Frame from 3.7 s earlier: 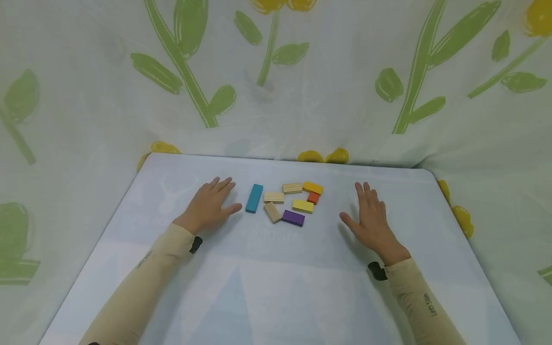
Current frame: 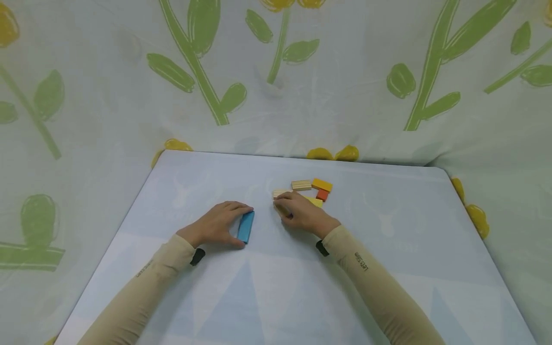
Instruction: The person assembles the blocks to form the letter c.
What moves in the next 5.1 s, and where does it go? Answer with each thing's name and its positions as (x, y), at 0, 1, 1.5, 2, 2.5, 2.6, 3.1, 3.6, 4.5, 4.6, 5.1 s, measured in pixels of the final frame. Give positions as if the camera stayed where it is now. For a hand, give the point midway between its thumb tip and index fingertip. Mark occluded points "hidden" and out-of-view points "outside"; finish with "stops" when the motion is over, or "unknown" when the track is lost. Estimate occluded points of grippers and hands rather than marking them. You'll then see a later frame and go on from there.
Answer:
plain wooden block: (281, 211) (278, 216) (276, 217) (275, 217) (275, 217) (275, 217) (272, 208) (262, 199) (258, 204) stops
right hand: (276, 212) (274, 219) (274, 223) (273, 224) (273, 222) (273, 221) (269, 209) (260, 200) (254, 206) stops

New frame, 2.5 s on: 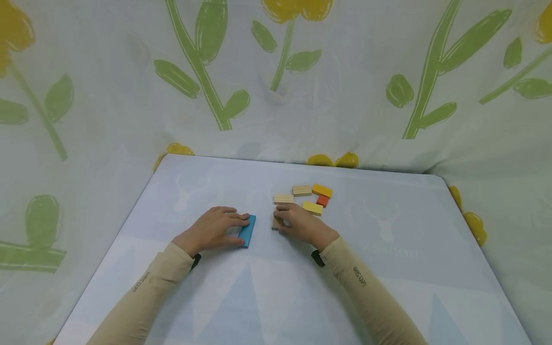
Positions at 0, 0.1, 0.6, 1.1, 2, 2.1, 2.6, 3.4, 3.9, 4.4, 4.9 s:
plain wooden block: (276, 221) (277, 221) (273, 212) (264, 203) (259, 208) (259, 209) (258, 209) (257, 209) (257, 209) (257, 208) (263, 205)
left hand: (244, 234) (244, 234) (245, 234) (245, 234) (245, 234) (245, 234) (245, 234) (245, 234) (245, 234) (245, 234) (248, 222)
right hand: (274, 226) (274, 225) (271, 213) (262, 204) (256, 210) (256, 211) (257, 209) (258, 212) (258, 213) (258, 215) (272, 206)

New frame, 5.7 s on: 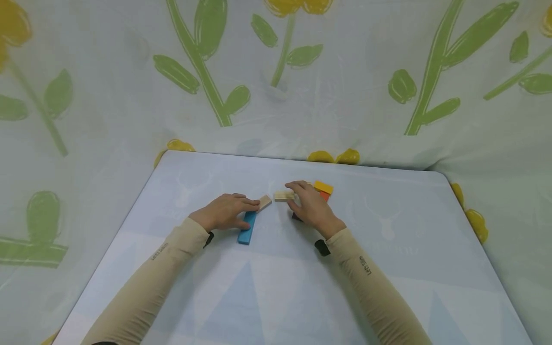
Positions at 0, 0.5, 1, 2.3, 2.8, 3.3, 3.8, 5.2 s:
plain wooden block: (284, 196) (284, 196) (284, 196) (280, 197) (279, 189) (286, 189) (286, 190) (281, 215)
right hand: (285, 195) (285, 188) (277, 189) (277, 198) (277, 188) (281, 187) (282, 187) (276, 213)

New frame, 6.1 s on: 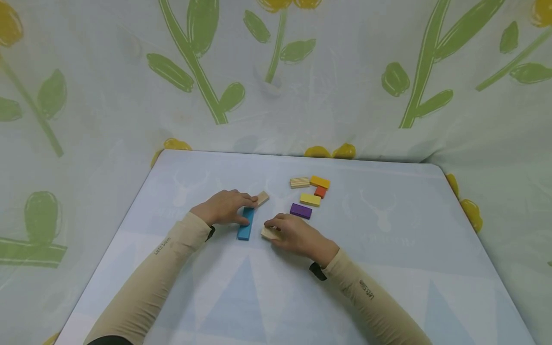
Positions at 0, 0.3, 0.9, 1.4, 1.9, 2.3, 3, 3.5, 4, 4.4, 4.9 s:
plain wooden block: (270, 234) (269, 238) (266, 247) (261, 251) (256, 254) (253, 253) stops
right hand: (265, 236) (264, 240) (264, 250) (260, 255) (255, 258) (254, 258) (252, 256) stops

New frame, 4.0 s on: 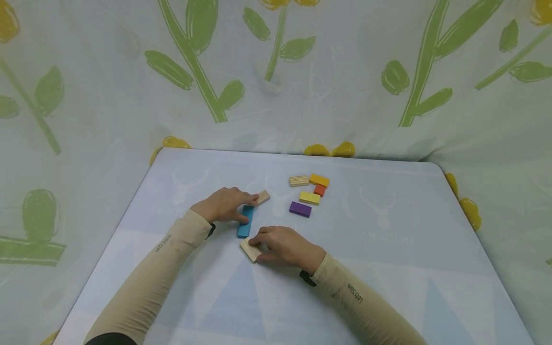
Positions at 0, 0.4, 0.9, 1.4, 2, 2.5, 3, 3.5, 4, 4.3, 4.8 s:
right hand: (252, 255) (252, 255) (252, 251) (267, 224) (286, 211) (296, 205) (297, 208) stops

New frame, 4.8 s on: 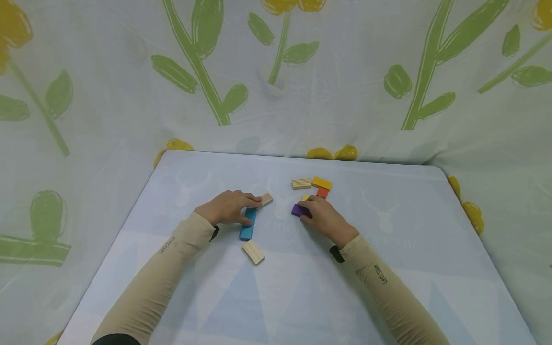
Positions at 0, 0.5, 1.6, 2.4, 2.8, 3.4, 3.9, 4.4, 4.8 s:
purple block: (301, 211) (301, 211) (296, 205) (293, 193) (289, 191) (285, 189) (282, 192) (281, 195) (282, 196)
right hand: (298, 213) (298, 213) (293, 207) (289, 195) (284, 191) (280, 190) (277, 193) (277, 196) (277, 198)

